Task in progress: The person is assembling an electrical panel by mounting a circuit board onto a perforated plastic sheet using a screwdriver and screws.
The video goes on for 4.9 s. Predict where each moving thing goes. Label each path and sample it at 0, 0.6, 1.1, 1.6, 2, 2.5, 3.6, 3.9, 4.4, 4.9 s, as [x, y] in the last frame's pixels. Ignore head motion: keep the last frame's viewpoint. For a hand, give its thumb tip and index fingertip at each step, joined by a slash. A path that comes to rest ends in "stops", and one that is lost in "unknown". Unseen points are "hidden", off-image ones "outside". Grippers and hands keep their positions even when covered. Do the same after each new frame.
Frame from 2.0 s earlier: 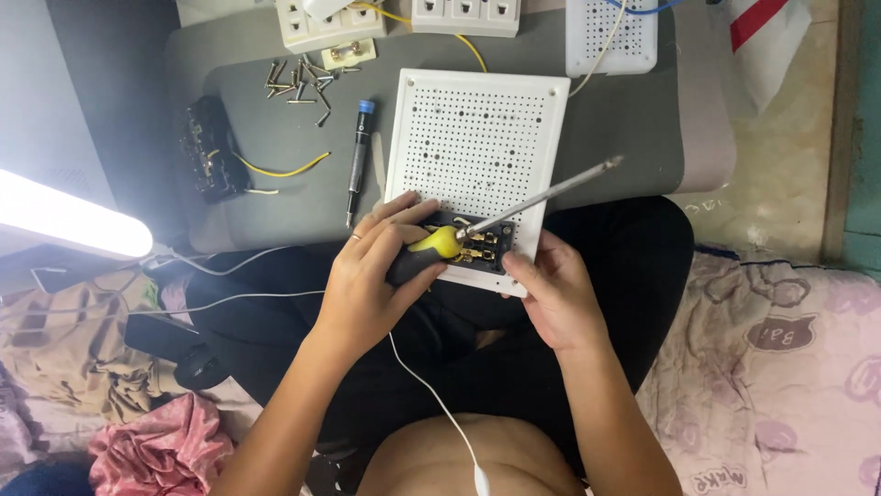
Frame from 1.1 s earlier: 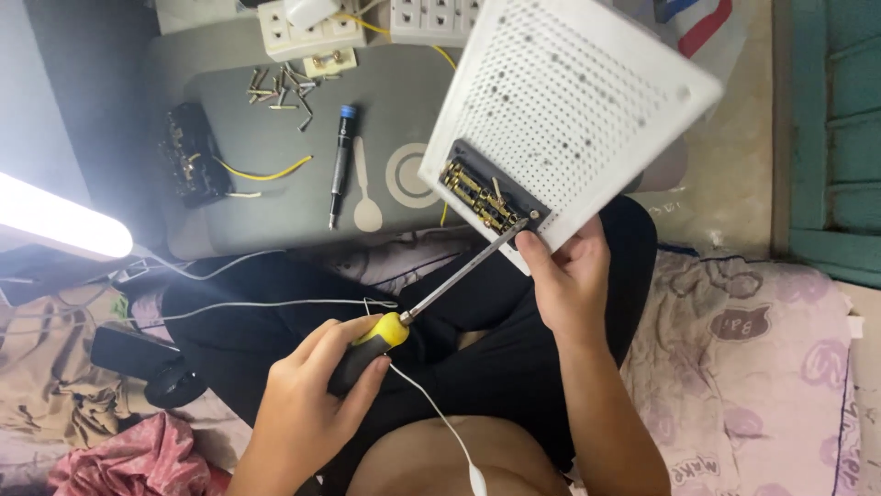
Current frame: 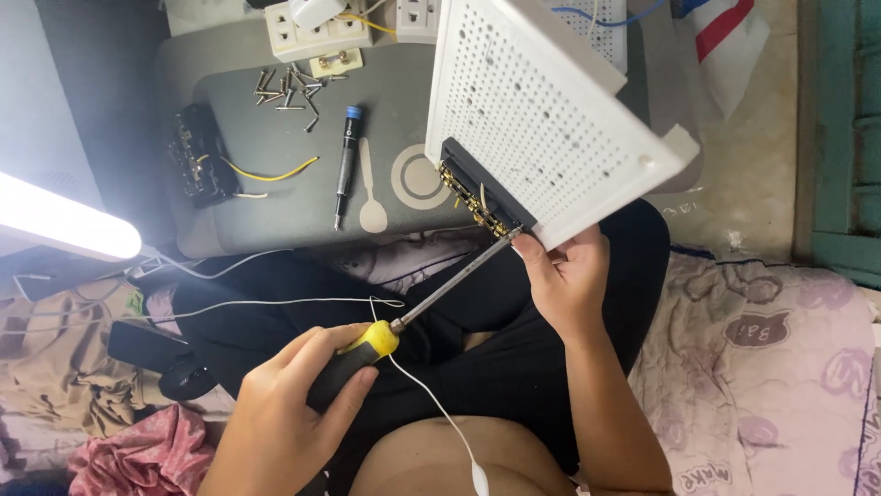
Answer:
white perforated plastic panel: [551, 121] [531, 142] [531, 144] [532, 150] [530, 149] [498, 151] [501, 158] [522, 150] stops
yellow and black screwdriver: [399, 325] [427, 339] [423, 333] [420, 335] [413, 332] [396, 327] stops
left hand: [370, 373]/[367, 334] [387, 370]/[422, 353] [399, 374]/[398, 339] [395, 382]/[409, 345] [386, 373]/[387, 333] [367, 367]/[371, 319] [373, 375]/[372, 329] [354, 383]/[370, 343] [356, 378]/[372, 341] [370, 380]/[363, 352]
right hand: [518, 237]/[537, 210] [518, 234]/[547, 191] [516, 241]/[549, 194] [517, 240]/[546, 194] [515, 242]/[541, 198] [506, 244]/[525, 232] [506, 249]/[527, 223] [514, 244]/[538, 206] [514, 245]/[539, 205] [512, 245]/[530, 210]

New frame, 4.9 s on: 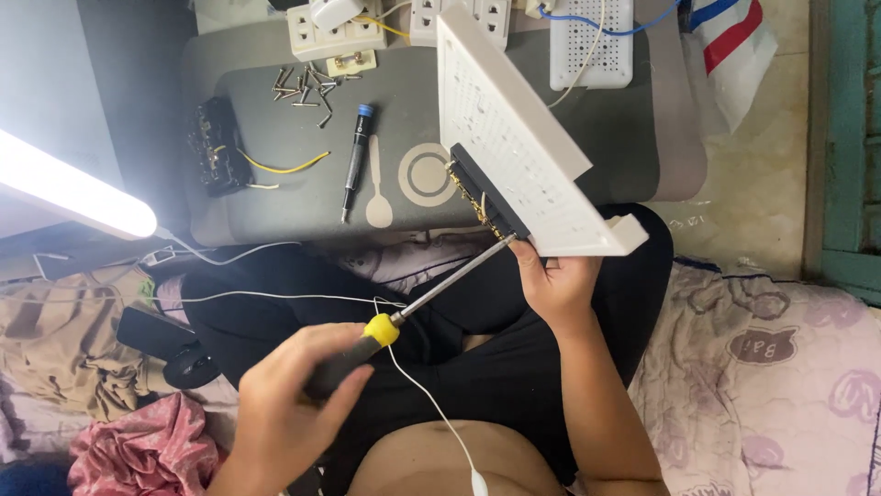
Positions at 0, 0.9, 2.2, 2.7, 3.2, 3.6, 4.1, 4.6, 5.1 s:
white perforated plastic panel: [524, 149] [533, 137] [514, 147] [493, 146] [498, 145] [494, 149] [515, 135] [528, 119] [582, 102]
black circuit board with brass contacts: [487, 193] [524, 223] [469, 219] [470, 226] [462, 227] [457, 233] [467, 213] [475, 199] [507, 173]
yellow and black screwdriver: [401, 317] [467, 306] [395, 314] [399, 322] [324, 363] [369, 346] [391, 341] [380, 319] [370, 269]
left hand: [366, 367]/[361, 338] [463, 351]/[436, 273] [420, 366]/[375, 314] [419, 370]/[400, 303] [313, 411]/[175, 441] [365, 403]/[267, 410] [415, 439]/[366, 393] [388, 392]/[354, 354] [333, 324]/[280, 267]
right hand: [513, 244]/[532, 210] [547, 231]/[547, 184] [514, 235]/[535, 175] [521, 235]/[523, 177] [515, 239]/[524, 172] [508, 245]/[515, 182] [514, 230]/[538, 171] [516, 220]/[550, 164] [540, 213]/[594, 168]

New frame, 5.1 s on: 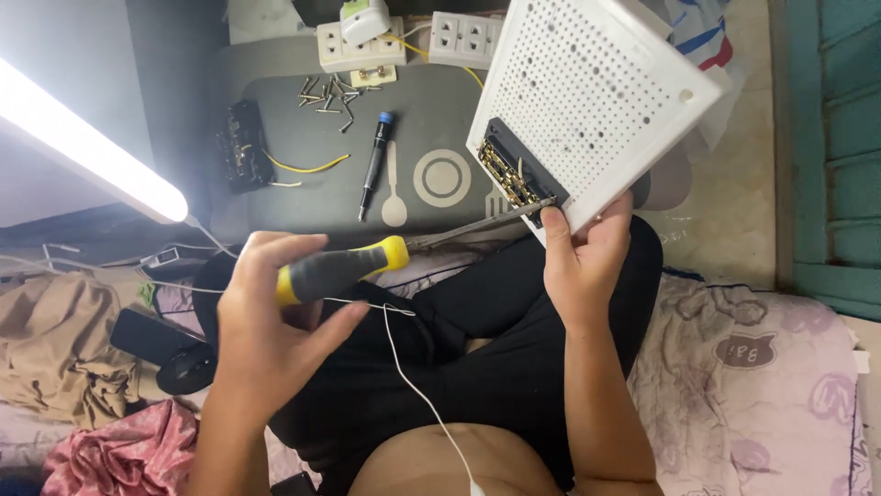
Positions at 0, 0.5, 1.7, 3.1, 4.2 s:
white perforated plastic panel: [589, 110] [542, 95] [501, 92] [497, 99] [530, 95]
black circuit board with brass contacts: [520, 172] [507, 158] [479, 158] [477, 155] [492, 156]
yellow and black screwdriver: [399, 251] [415, 271] [493, 233] [537, 258] [530, 225]
left hand: [362, 302]/[319, 245] [366, 289]/[385, 277] [490, 206]/[463, 217] [504, 226]/[483, 209] [516, 213]/[490, 209]
right hand: [550, 208]/[598, 168] [537, 200]/[565, 194] [510, 213]/[523, 202] [506, 220]/[524, 204] [522, 214]/[543, 203]

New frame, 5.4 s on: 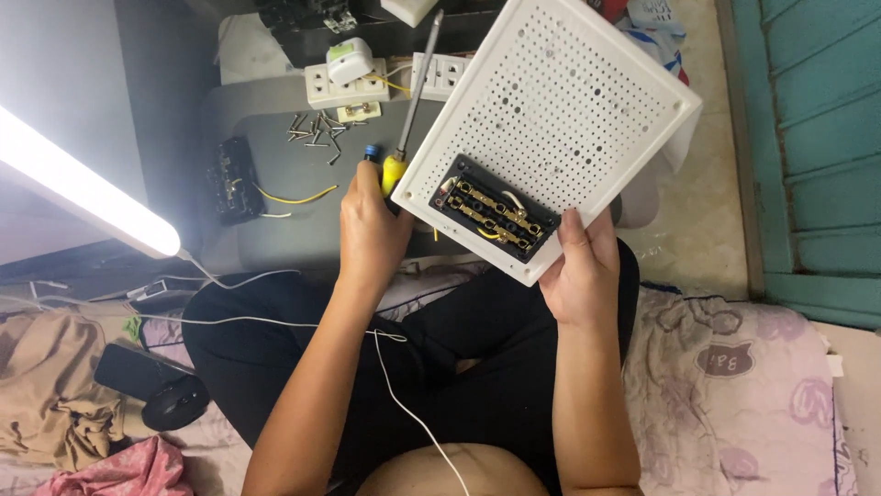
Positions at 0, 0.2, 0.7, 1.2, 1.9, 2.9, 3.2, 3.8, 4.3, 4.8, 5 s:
white perforated plastic panel: [545, 135] [543, 140] [529, 153] [529, 154] [513, 154] [521, 157] [523, 160] [589, 131] [566, 126] [566, 136] [549, 153]
black circuit board with brass contacts: [494, 208] [489, 213] [473, 228] [474, 231] [476, 235] [483, 242] [486, 240] [527, 200] [513, 197] [514, 202] [508, 217]
yellow and black screwdriver: [402, 145] [398, 150] [395, 151] [341, 175] [324, 187] [333, 199] [342, 200] [240, 226] [233, 198] [237, 194] [252, 188]
left hand: [407, 195]/[383, 183] [404, 198]/[379, 188] [404, 199]/[380, 195] [370, 216]/[369, 222] [405, 234]/[369, 228] [413, 246]/[379, 237] [417, 243]/[384, 237] [284, 253]/[259, 238] [282, 235]/[262, 202] [289, 233]/[263, 201] [304, 211]/[291, 198]
right hand: [576, 215]/[586, 174] [573, 216]/[587, 170] [548, 233]/[569, 173] [549, 233]/[570, 175] [523, 248]/[550, 176] [520, 266]/[561, 189] [516, 260]/[553, 189] [534, 231]/[602, 187] [521, 222]/[580, 181] [530, 227]/[588, 180] [523, 236]/[572, 181]

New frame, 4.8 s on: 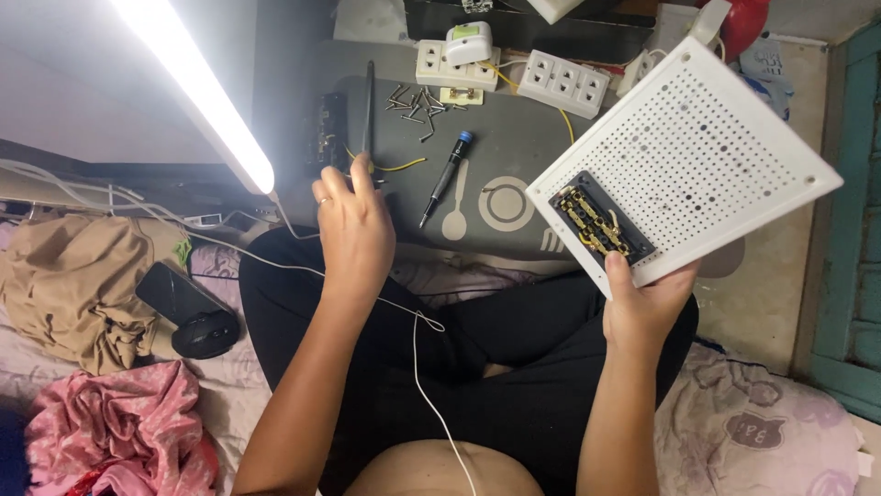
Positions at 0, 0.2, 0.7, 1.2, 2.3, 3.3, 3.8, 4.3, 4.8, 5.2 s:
white perforated plastic panel: [677, 168] [659, 181] [655, 177] [616, 176] [608, 174] [604, 189] [650, 177] [647, 175] [592, 171] [574, 173]
black circuit board with brass contacts: [600, 222] [595, 236] [580, 239] [577, 257] [565, 260] [554, 240] [576, 228] [575, 228] [562, 226] [555, 229]
yellow and black screwdriver: [368, 149] [386, 146] [386, 146] [386, 146] [386, 146] [361, 170] [478, 311] [481, 305] [467, 321] [451, 323]
left hand: [368, 198]/[356, 161] [389, 180]/[384, 164] [427, 137]/[418, 138] [582, 275]/[570, 270] [586, 261]/[587, 254] [342, 230]/[338, 186] [418, 338]/[430, 305] [422, 332]/[434, 300] [405, 334]/[439, 314] [389, 336]/[424, 320]
right hand: [611, 251]/[688, 218] [607, 258]/[675, 215] [590, 267]/[663, 229] [555, 274]/[609, 214] [563, 269]/[628, 209] [591, 264]/[627, 216] [595, 265]/[652, 224] [590, 270]/[646, 230] [576, 267]/[605, 240] [566, 271]/[596, 242]

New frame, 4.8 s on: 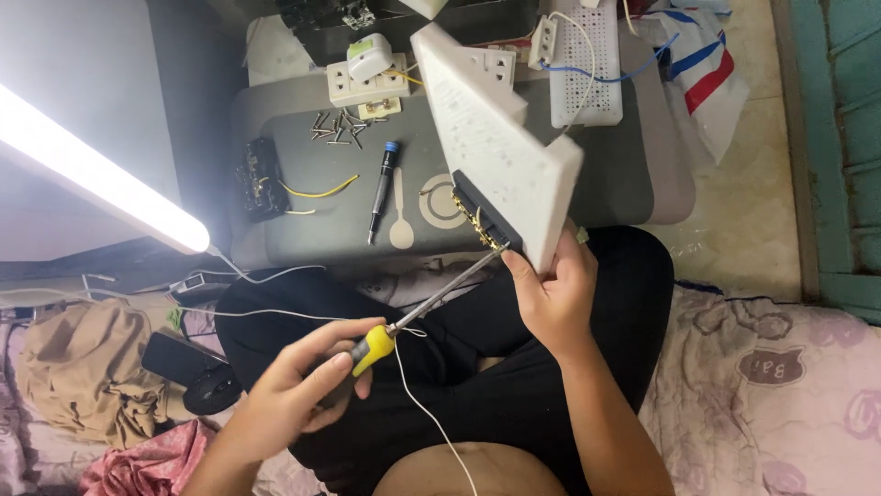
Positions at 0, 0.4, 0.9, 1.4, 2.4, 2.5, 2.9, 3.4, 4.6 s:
white perforated plastic panel: [498, 152] [481, 159] [541, 125] [546, 124] [520, 166] [509, 168] [502, 172] [491, 193] [494, 183]
black circuit board with brass contacts: [485, 212] [478, 217] [500, 201] [497, 196] [495, 215] [487, 217] [477, 218] [459, 214] [454, 159]
yellow and black screwdriver: [394, 329] [386, 333] [404, 311] [397, 306] [464, 194] [465, 191] [453, 179] [416, 223] [359, 147]
small metal screw: [529, 233] [531, 228] [532, 222] [531, 216] [535, 218] [530, 219] [510, 225] hidden hidden
left hand: [348, 354]/[386, 326] [339, 358]/[377, 334] [366, 340]/[403, 309] [367, 341]/[397, 302] [456, 231]/[438, 207] [459, 229]/[437, 206] [443, 221]/[423, 193] [446, 262]/[422, 249] [385, 202]/[365, 179]
right hand: [508, 249]/[530, 216] [498, 256]/[521, 220] [529, 235]/[548, 214] [513, 234]/[533, 202] [516, 256]/[524, 199] [497, 254]/[509, 197] [513, 235]/[525, 187] [547, 240]/[530, 207] [471, 259]/[484, 220]

